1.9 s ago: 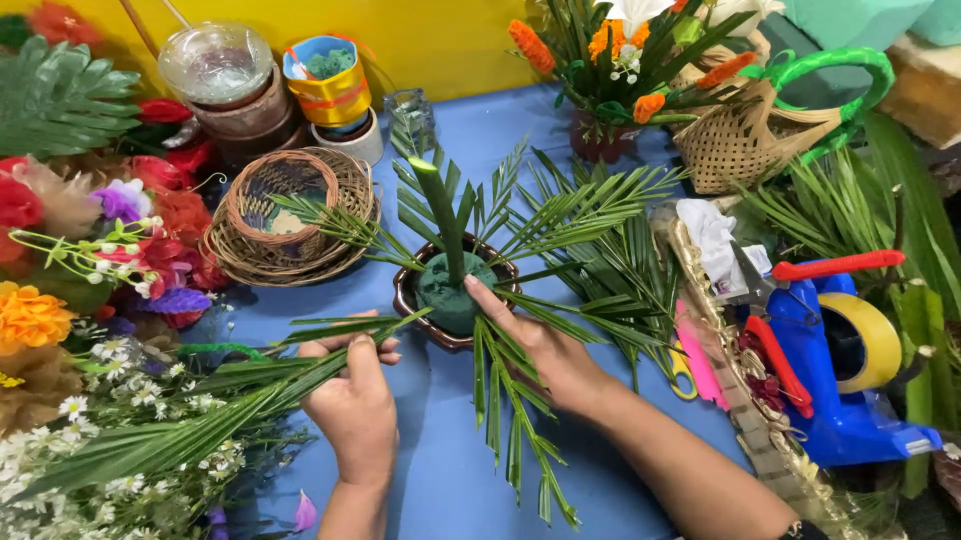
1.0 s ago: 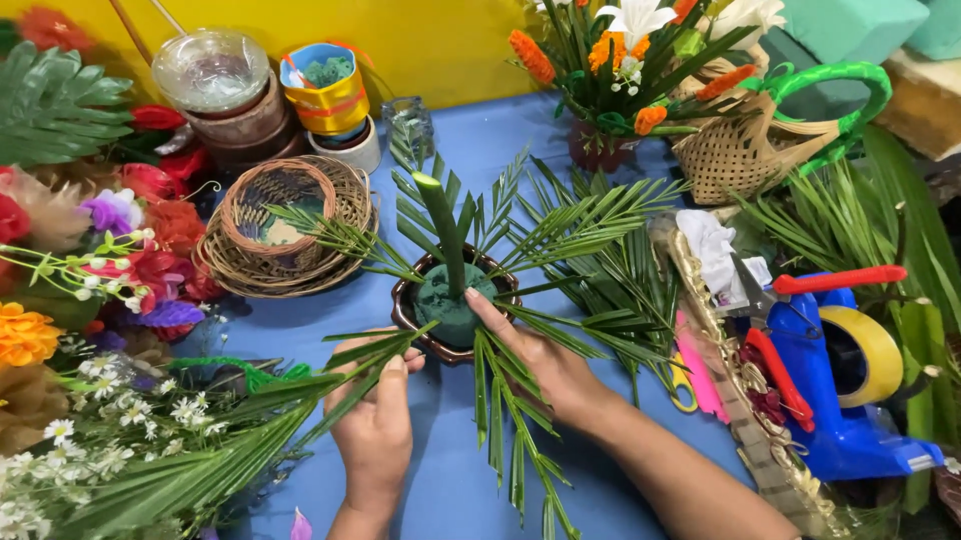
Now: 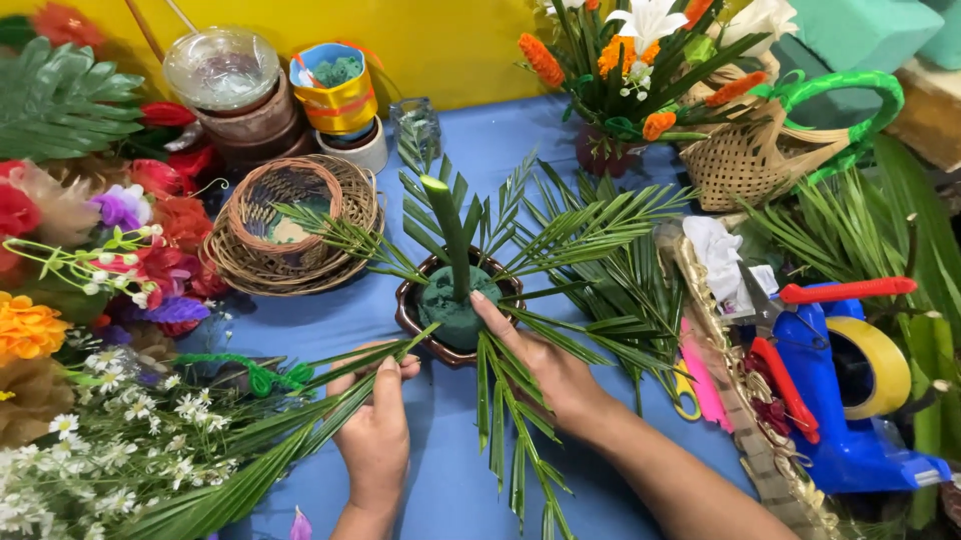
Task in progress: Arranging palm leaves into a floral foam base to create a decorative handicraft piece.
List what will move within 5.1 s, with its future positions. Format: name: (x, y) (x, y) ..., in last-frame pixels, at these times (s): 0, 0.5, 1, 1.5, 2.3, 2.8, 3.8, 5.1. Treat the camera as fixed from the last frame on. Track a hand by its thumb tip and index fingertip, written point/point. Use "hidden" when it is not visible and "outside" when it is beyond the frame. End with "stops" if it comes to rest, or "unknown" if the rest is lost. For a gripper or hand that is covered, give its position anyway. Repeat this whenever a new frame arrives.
long green palm frond: (300, 428) (322, 443) (313, 437) (319, 432) (318, 428) (313, 428) stops
left hand: (387, 364)/(385, 358) (395, 367)/(400, 356) (399, 361)/(401, 346) (411, 349)/(410, 339) (402, 352)/(420, 362) (402, 352)/(412, 358) (400, 354)/(410, 353) (411, 344)/(443, 360)
right hand: (521, 380)/(476, 299) (524, 385)/(472, 300) (526, 386)/(476, 300) (519, 387)/(474, 301) (523, 390)/(474, 296) (558, 413)/(508, 331) (592, 276)/(581, 237) (498, 317)/(460, 271)

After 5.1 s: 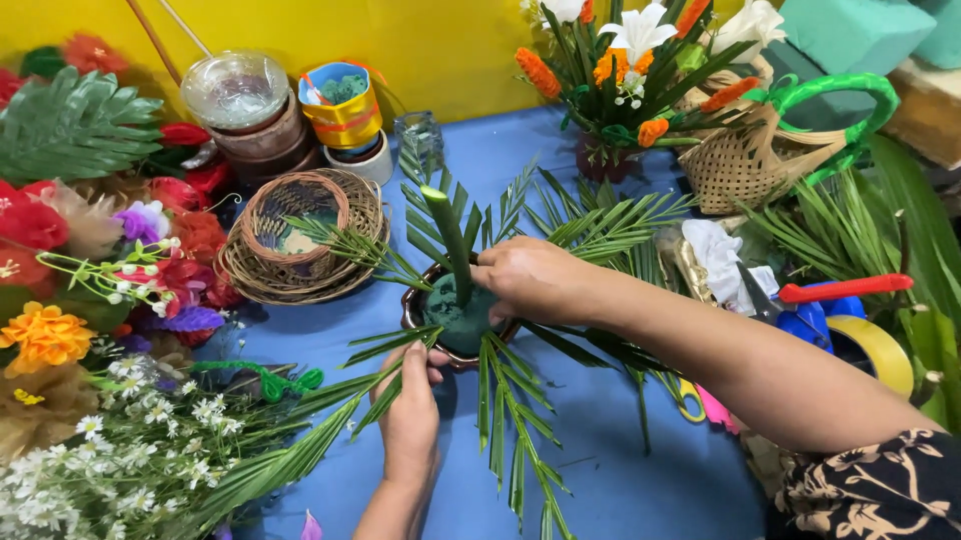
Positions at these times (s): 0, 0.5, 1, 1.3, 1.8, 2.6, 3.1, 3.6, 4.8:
long green palm frond: (320, 424) (324, 414) (321, 421) (321, 408) (316, 400) (323, 407) (316, 408) (306, 382) (308, 365)
green palm frond with sparse trimmed leaflets: (520, 428) (520, 428) (520, 428) (520, 428) (520, 428) (514, 432) (512, 437) (494, 440) (490, 434)
dark green palm frond: (598, 342) (598, 342) (598, 342) (598, 342) (598, 342) (595, 342) (595, 347) (595, 366) (589, 366)
left hand: (415, 347)/(446, 362) (420, 341)/(449, 361) (413, 343)/(444, 364) (416, 340)/(446, 363) (408, 337)/(411, 344) (437, 349)/(411, 312) (439, 344)/(413, 297) (434, 336)/(413, 290) (406, 319)/(406, 331)
right hand: (499, 321)/(462, 276) (499, 320)/(468, 276) (503, 320)/(463, 275) (500, 322)/(461, 275) (517, 271)/(506, 248) (598, 226)/(584, 197) (656, 264)/(643, 240) (676, 339)/(655, 336) (519, 310)/(500, 275)

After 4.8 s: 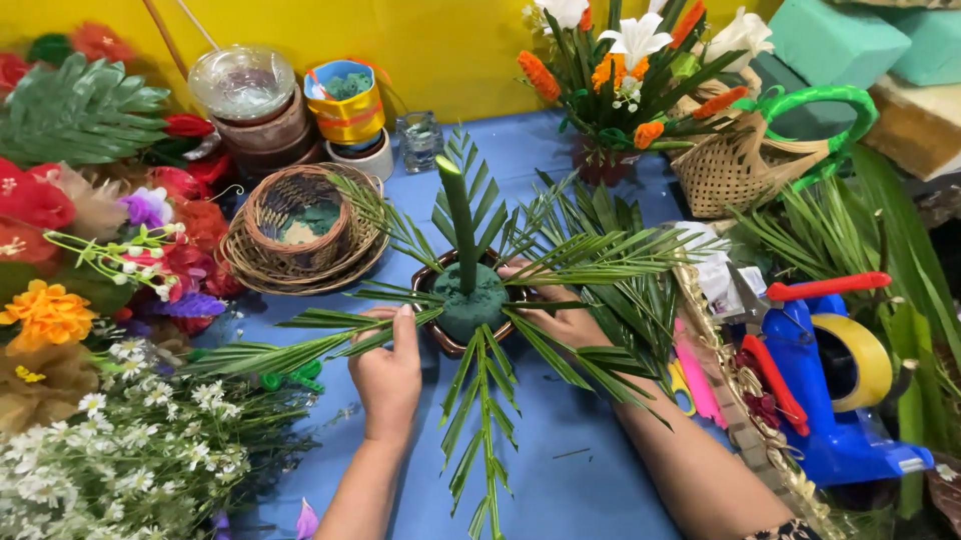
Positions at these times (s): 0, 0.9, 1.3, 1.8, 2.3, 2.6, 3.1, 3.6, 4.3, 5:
left hand: (406, 311)/(405, 323) (406, 307)/(431, 341) (411, 308)/(433, 343) (410, 311)/(412, 324) (421, 329)/(414, 269) (403, 293)/(408, 268) (431, 258)/(441, 249) (442, 266)/(448, 264) (452, 284)/(450, 260) (451, 283)/(449, 260)

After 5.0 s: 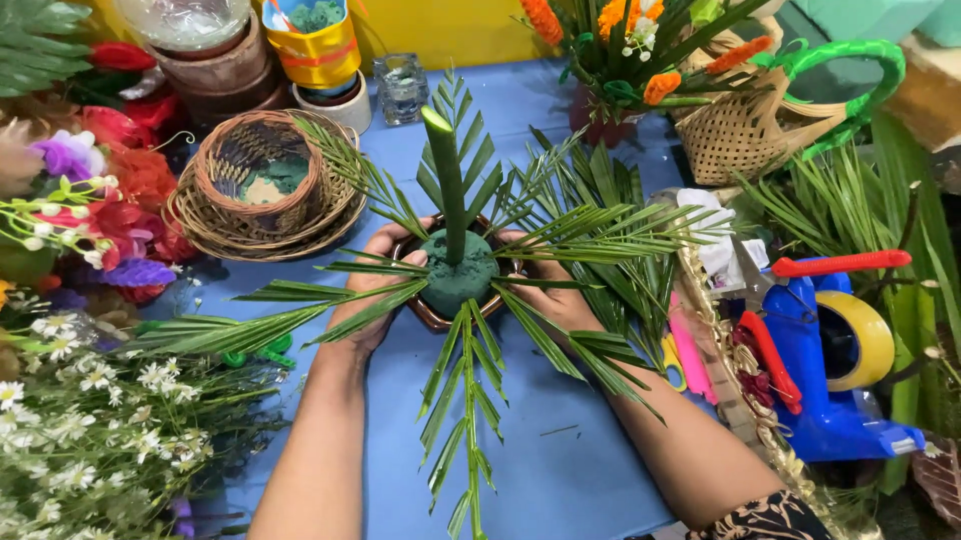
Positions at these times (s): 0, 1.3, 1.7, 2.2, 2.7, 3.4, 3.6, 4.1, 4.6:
long green palm frond: (282, 324) (278, 328) (280, 325) (281, 325) (281, 325) (282, 329) (276, 330) (281, 328) (318, 376)
green palm frond with sparse trimmed leaflets: (468, 408) (470, 408) (468, 408) (471, 410) (469, 410) (467, 417) (468, 414) (472, 412) (542, 377)
dark green palm frond: (578, 343) (575, 346) (577, 343) (578, 343) (578, 345) (582, 351) (579, 349) (580, 347) (600, 282)
left hand: (436, 254)/(434, 227) (437, 253)/(434, 231) (437, 256)/(435, 233) (439, 258)/(433, 240) (442, 259)/(439, 237) (437, 258)/(439, 233) (436, 260)/(437, 226) (427, 281)/(425, 235) (434, 281)/(432, 230)
right hand: (510, 276)/(501, 235) (513, 250)/(508, 233) (521, 238)/(513, 227) (525, 264)/(523, 242) (513, 264)/(513, 240) (512, 381)/(503, 385) (498, 379)/(485, 369) (513, 342)/(525, 308) (525, 284)/(514, 260)

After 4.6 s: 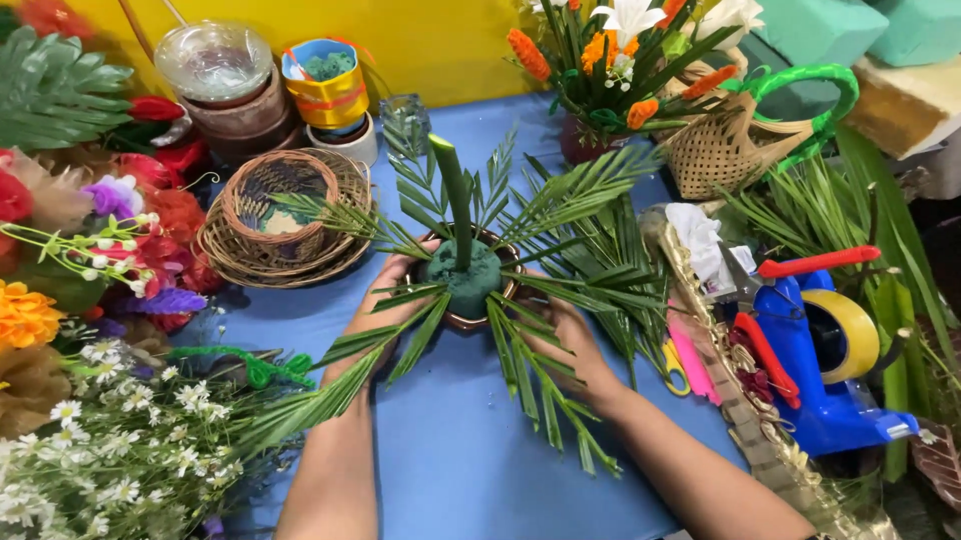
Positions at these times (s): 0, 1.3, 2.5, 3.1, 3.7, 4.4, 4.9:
green palm frond with sparse trimmed leaflets: (548, 382) (550, 387) (542, 419) (513, 419) stops
left hand: (443, 296)/(439, 250) (444, 274)/(437, 255) stops
right hand: (527, 296)/(516, 275) (508, 352)/(507, 341) (528, 412)/(525, 383) (514, 391)/(498, 378) (522, 404)/(500, 389) (502, 400)/(490, 392) (492, 411)/(492, 396)

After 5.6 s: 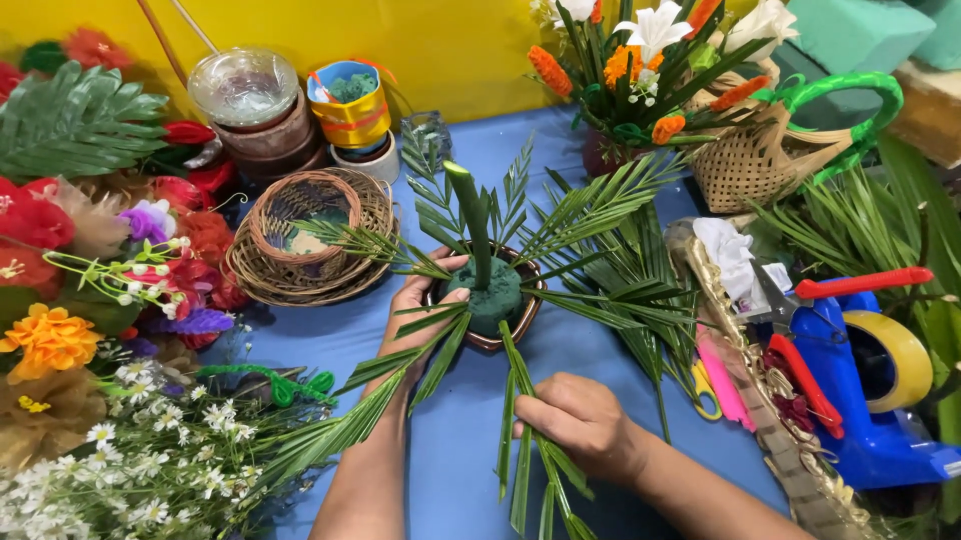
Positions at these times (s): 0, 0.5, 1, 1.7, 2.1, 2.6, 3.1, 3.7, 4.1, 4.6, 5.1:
long green palm frond: (357, 417) (358, 416) (361, 416) (365, 417) (364, 416) (364, 415) (361, 410) (339, 394) stops
green palm frond with sparse trimmed leaflets: (541, 442) (539, 439) (538, 435) (541, 417) (539, 413) (540, 409) (535, 412) (511, 423) stops
dark green palm frond: (616, 301) (616, 302) (617, 301) (618, 301) (618, 300) (617, 302) (618, 307) (621, 333) (619, 333) (633, 330) (653, 334)
right hand: (530, 415)/(515, 407) (529, 407)/(516, 397) (525, 404)/(524, 388) (520, 368)/(516, 354) (519, 356)/(511, 348) (560, 356)/(544, 349) (561, 309)/(561, 285) (568, 274)/(563, 271) (554, 331)/(563, 297) (578, 322)/(569, 311) (598, 332)/(592, 325)

